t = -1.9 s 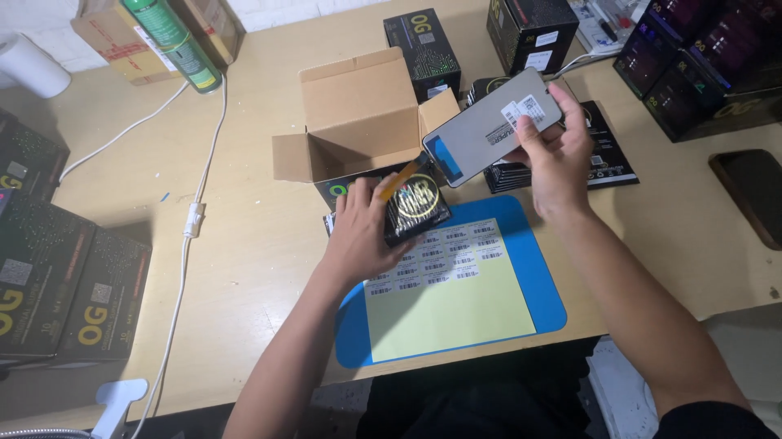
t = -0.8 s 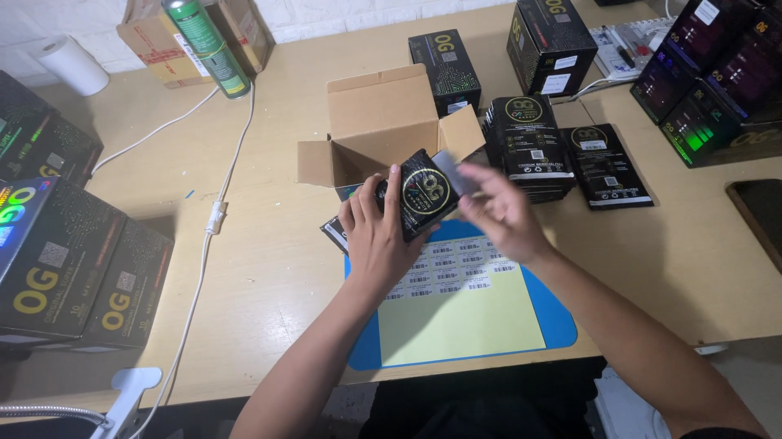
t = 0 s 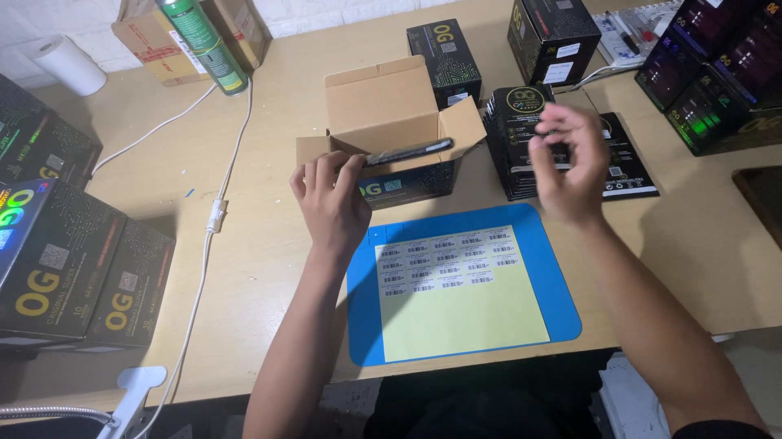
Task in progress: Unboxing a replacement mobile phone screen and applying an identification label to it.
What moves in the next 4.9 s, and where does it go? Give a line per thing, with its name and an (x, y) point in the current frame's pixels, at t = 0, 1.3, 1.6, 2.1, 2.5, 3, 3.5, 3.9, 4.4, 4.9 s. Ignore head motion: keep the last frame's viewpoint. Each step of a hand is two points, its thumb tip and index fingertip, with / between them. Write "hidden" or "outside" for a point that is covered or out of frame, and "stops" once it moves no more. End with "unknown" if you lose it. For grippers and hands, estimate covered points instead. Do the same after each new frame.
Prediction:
black OG screen pouch: (393, 155) (386, 172) stops
black OG screen pouch: (520, 132) (415, 206) (428, 219) (422, 215) (420, 236) stops
phone screen with grey back and orange flex cable: hidden hidden hidden (494, 169) (521, 178) (439, 179) (452, 156) (447, 149) stops
left hand: (350, 171)/(367, 157) (444, 247)/(385, 168) (450, 242)/(437, 184) (449, 242)/(425, 173) (464, 266)/(455, 211) (410, 216)/(421, 203) (460, 247)/(459, 207) (446, 232)/(458, 233) (441, 230)/(456, 241) (455, 233)/(451, 219)
right hand: (535, 135)/(549, 108) (428, 271)/(438, 237) (475, 207)/(472, 201) (527, 150)/(522, 168) (575, 129)/(564, 145) (479, 210)/(470, 215) (467, 218)/(463, 215) (468, 214)/(463, 211) (467, 216)/(459, 213) (464, 218)/(456, 210)

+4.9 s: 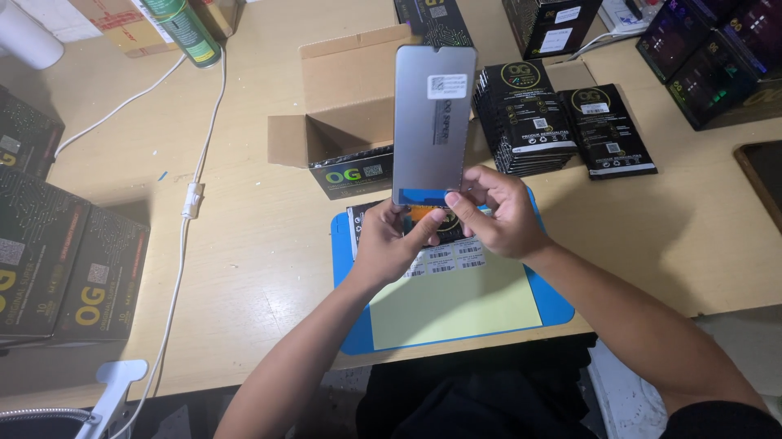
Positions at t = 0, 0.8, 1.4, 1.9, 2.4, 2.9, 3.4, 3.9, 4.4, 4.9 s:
phone screen with grey back and orange flex cable: (433, 127) (514, 67) (497, 77) (439, 115) (417, 138) (409, 181) (424, 173) (390, 158) (432, 154) (410, 136)
left hand: (445, 217)/(442, 202) (460, 247)/(459, 206) (472, 264)/(475, 250) (446, 229)/(447, 223) (428, 212)/(443, 194) (425, 221)/(435, 223) (415, 217)/(428, 222) (328, 172)/(335, 169) (408, 199)/(399, 156) (390, 187)/(384, 162)
right hand: (455, 200)/(446, 192) (524, 127)/(512, 118) (507, 136)/(496, 128) (464, 183)/(459, 177) (457, 195)/(443, 193) (447, 217)/(439, 226) (442, 243)/(450, 220) (469, 169)/(463, 166) (499, 140)/(502, 145) (439, 246)/(444, 248)

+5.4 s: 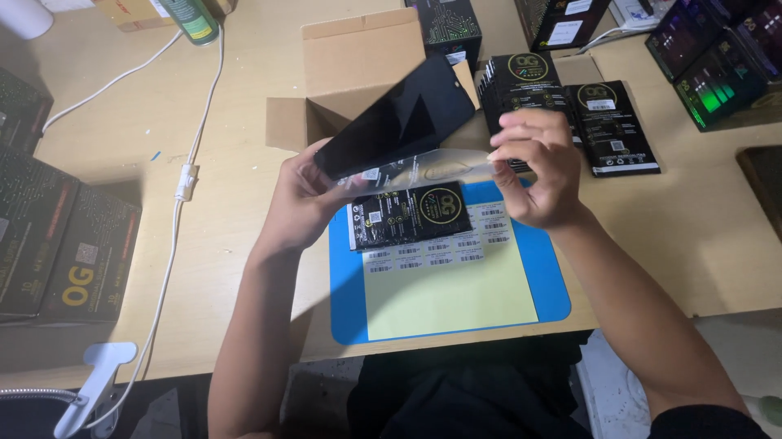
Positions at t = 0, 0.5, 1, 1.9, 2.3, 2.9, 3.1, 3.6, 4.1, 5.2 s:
phone screen with grey back and orange flex cable: (397, 119) (378, 166) (377, 169) (409, 196) (413, 205) (413, 200) (414, 201) (419, 196) (431, 174) (429, 130)
left hand: (376, 181)/(374, 148) (342, 207)/(352, 173) (335, 204)/(343, 172) (365, 202)/(385, 189) (360, 184)/(381, 187) (365, 181)/(385, 189) (364, 180)/(385, 190) (364, 187)/(381, 198) (377, 170)/(394, 186) (383, 168)/(404, 145)
right hand: (494, 157)/(497, 161) (463, 203)/(467, 202) (454, 219)/(454, 218) (481, 170)/(480, 180) (491, 168)/(488, 180) (491, 162)/(489, 173) (491, 163)/(490, 173) (494, 163)/(493, 171) (508, 159)/(515, 167) (426, 216)/(412, 193)

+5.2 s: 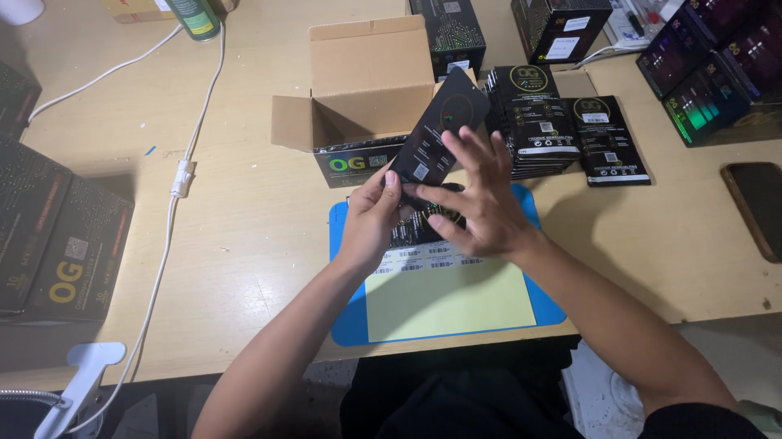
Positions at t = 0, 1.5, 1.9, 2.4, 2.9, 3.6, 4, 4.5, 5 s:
phone screen with grey back and orange flex cable: (437, 134) (465, 167) (471, 168) (449, 192) (442, 197) (416, 162) (431, 172) (439, 183) (435, 181)
left hand: (391, 170)/(412, 148) (441, 203)/(443, 191) (423, 203)/(420, 226) (442, 209)/(453, 218) (436, 206)/(440, 221) (420, 184)/(422, 189) (430, 191)/(435, 190) (439, 195)/(442, 199) (432, 196)/(438, 204)
right hand: (431, 219)/(417, 195) (472, 172)/(474, 155) (480, 166)/(479, 156) (453, 188)/(453, 189) (451, 197)/(452, 199) (445, 202)/(448, 145) (449, 195)/(435, 189) (446, 194)/(439, 183) (467, 183)/(451, 143)

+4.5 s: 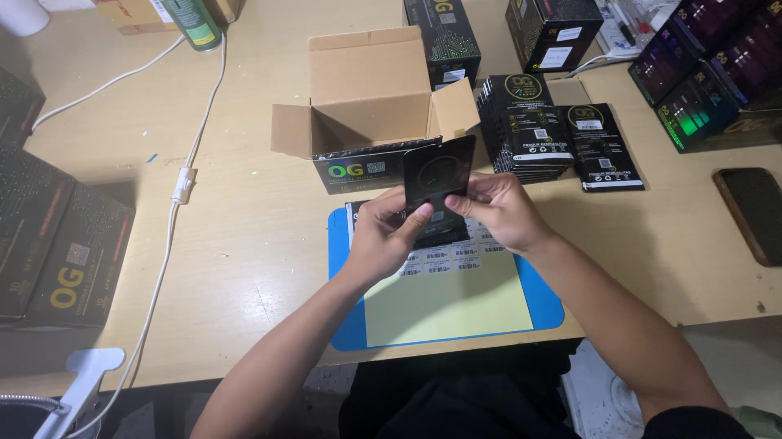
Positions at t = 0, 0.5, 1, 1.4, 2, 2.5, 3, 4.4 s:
phone screen with grey back and orange flex cable: (437, 189) (434, 188) (441, 191) (447, 197) (451, 249) (470, 216) (410, 171) (432, 182)
left hand: (438, 201)/(441, 205) (431, 202)/(437, 210) (440, 206)/(443, 221) (437, 211)/(435, 225) (456, 240)/(477, 233) (467, 248)/(486, 214) (417, 217)/(401, 162) (421, 234)/(428, 194)
right hand: (445, 200)/(437, 190) (465, 190)/(449, 151) (483, 183)/(463, 181) (471, 186)/(461, 177) (475, 203)/(478, 192) (472, 181)/(469, 169) (485, 249)/(475, 235) (478, 277)/(484, 265)

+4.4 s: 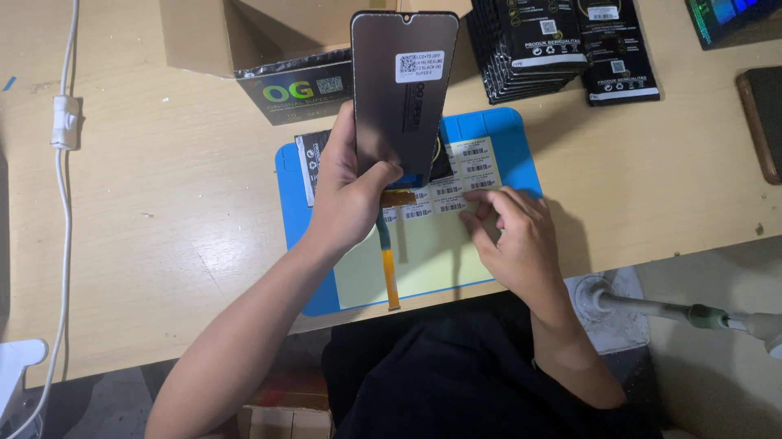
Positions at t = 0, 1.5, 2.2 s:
phone screen with grey back and orange flex cable: (401, 100) (405, 101) (415, 110)
small white barcode label: (452, 205) (420, 95) (440, 101)
left hand: (391, 173)/(396, 118) (394, 167)/(396, 100) (414, 176)/(416, 110)
right hand: (461, 216)/(468, 201) (443, 92)/(443, 84) (466, 87)/(464, 81)

